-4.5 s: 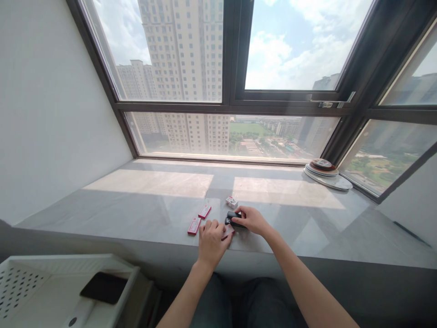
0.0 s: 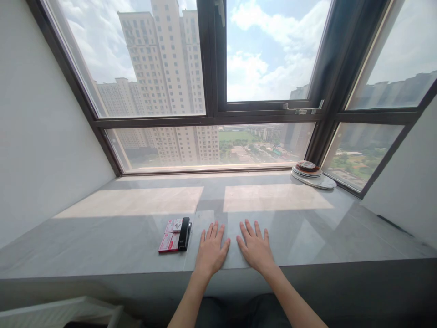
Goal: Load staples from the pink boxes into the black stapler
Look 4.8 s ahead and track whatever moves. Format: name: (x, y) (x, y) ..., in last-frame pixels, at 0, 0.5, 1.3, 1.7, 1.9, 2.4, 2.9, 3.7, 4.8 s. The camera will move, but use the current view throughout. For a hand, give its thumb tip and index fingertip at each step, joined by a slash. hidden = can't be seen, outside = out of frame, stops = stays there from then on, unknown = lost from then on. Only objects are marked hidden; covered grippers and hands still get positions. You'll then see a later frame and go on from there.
black stapler: (184, 233) (184, 233) (184, 233) (184, 233) (184, 233) (184, 233) (184, 233) (227, 230) (237, 228)

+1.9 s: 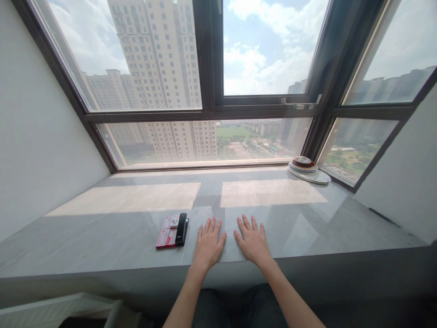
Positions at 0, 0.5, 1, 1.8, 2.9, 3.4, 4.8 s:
black stapler: (182, 230) (182, 230) (182, 230) (224, 225) (234, 223) stops
pink staple box: (171, 238) (171, 238) (171, 238) (171, 238) (175, 235) (178, 241) (225, 242)
left hand: (224, 235)/(223, 221) (224, 235)/(223, 221) (224, 253)/(224, 236) (222, 251)/(223, 238) (182, 243)/(175, 233) (181, 245)/(177, 237) (225, 251)/(224, 237)
right hand: (237, 232)/(239, 219) (238, 232)/(239, 219) (210, 227)/(217, 217) (227, 226)/(224, 219) (264, 223)/(260, 221) (256, 227)/(254, 226) (230, 242)/(230, 241)

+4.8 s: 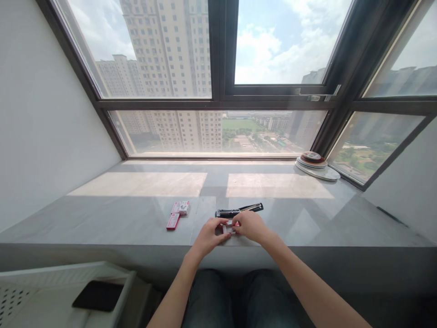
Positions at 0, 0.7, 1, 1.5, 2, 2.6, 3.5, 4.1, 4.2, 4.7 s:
black stapler: (238, 211) (238, 211) (238, 211) (240, 215) (239, 216) (237, 216) (251, 216) (239, 220) stops
pink staple box: (230, 228) (235, 229) (238, 230) (237, 231) (237, 231) (237, 231) (241, 232) (231, 225) stops
pink staple box: (173, 221) (173, 221) (173, 221) (173, 221) (173, 221) (173, 221) (173, 221) (173, 221) (173, 221) (197, 227)
left hand: (230, 235)/(230, 223) (228, 226)/(228, 225) (223, 219)/(221, 216) (228, 224)/(225, 219) (227, 224)/(223, 220) (228, 225)/(225, 219) (232, 235)/(247, 229) (229, 232)/(229, 213) (213, 221)/(210, 210) (200, 235)/(196, 221)
right hand: (236, 227)/(235, 227) (245, 233)/(245, 225) (239, 231)/(238, 225) (229, 217)/(228, 217) (231, 216)/(232, 216) (248, 208)/(246, 207) (250, 213)/(251, 213) (240, 215)/(239, 213) stops

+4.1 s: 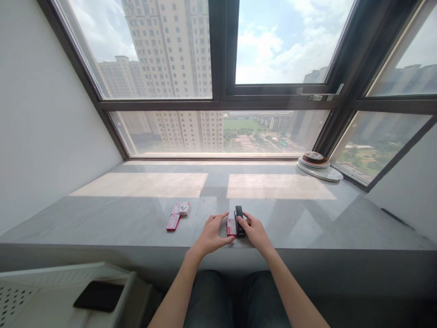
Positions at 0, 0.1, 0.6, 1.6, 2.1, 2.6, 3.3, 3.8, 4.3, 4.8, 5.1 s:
black stapler: (240, 221) (239, 222) (240, 221) (240, 221) (240, 220) (240, 221) (238, 220) (256, 218) (300, 215) stops
pink staple box: (231, 227) (233, 229) (233, 229) (233, 229) (233, 229) (232, 232) (231, 235) (251, 233) (298, 227) (294, 227) (292, 226)
pink staple box: (173, 222) (173, 222) (198, 229) (175, 217) (231, 221) (233, 222) (230, 222) (250, 221) (295, 217) (292, 219) (292, 219)
pink staple box: (176, 209) (176, 209) (176, 209) (176, 221) (232, 229) (234, 231) (230, 232) (250, 230) (296, 225) (294, 224) (292, 223)
small white patterned box: (184, 209) (184, 209) (184, 209) (184, 209) (184, 209) (184, 209) (225, 213) (243, 209) (288, 205) (282, 207) (282, 207)
left hand: (229, 234)/(229, 214) (213, 222)/(210, 211) (200, 237)/(196, 222) (175, 223)/(176, 216) (229, 233)/(228, 214) (232, 228)/(229, 209) (220, 207)/(221, 210) (245, 208)/(242, 210) (291, 204)/(281, 205) (236, 214)/(236, 210) (223, 221)/(222, 212)
right hand: (241, 217)/(240, 215) (243, 216)/(243, 213) (242, 218)/(242, 217) (242, 218)/(241, 219) (241, 218)/(240, 219) (245, 218)/(243, 218) (233, 237)/(236, 221) (255, 236)/(254, 225) (298, 231)/(294, 221) (277, 228)/(274, 220) (259, 221)/(254, 212)

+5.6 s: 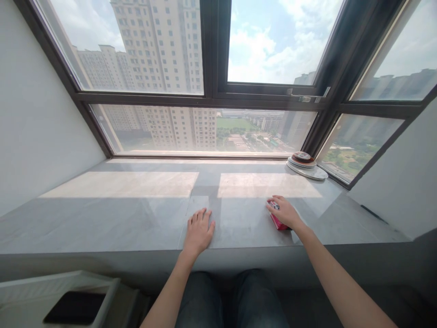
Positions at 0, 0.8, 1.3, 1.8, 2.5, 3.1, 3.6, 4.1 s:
right hand: (270, 206)/(269, 202) (239, 225)/(239, 211) unknown

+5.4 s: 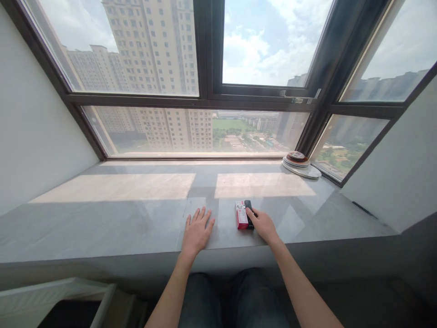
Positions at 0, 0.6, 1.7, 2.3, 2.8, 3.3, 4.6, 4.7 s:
black stapler: (249, 214) (239, 218) (238, 219) (216, 220) (232, 217) stops
pink staple box: (242, 227) hidden (209, 216) (220, 226) (230, 235) (223, 234) (214, 231) (213, 233)
pink staple box: (242, 217) (199, 217) (171, 231) stops
pink staple box: (242, 223) (199, 225) (181, 216) stops
small white patterned box: (239, 207) (206, 208) (209, 204) stops
left hand: (213, 220)/(211, 211) (202, 221)/(196, 215) (209, 221)/(206, 210) (220, 242)/(221, 226) (220, 243)/(217, 226) (219, 242)/(215, 234) (213, 239)/(214, 228) (213, 240)/(214, 227)
right hand: (248, 210)/(247, 216) (240, 212)/(238, 217) (240, 214)/(241, 213) (212, 220)/(215, 216) (259, 211)/(253, 217) (231, 229)/(233, 235) (210, 218)/(211, 220) (210, 223)/(211, 225)

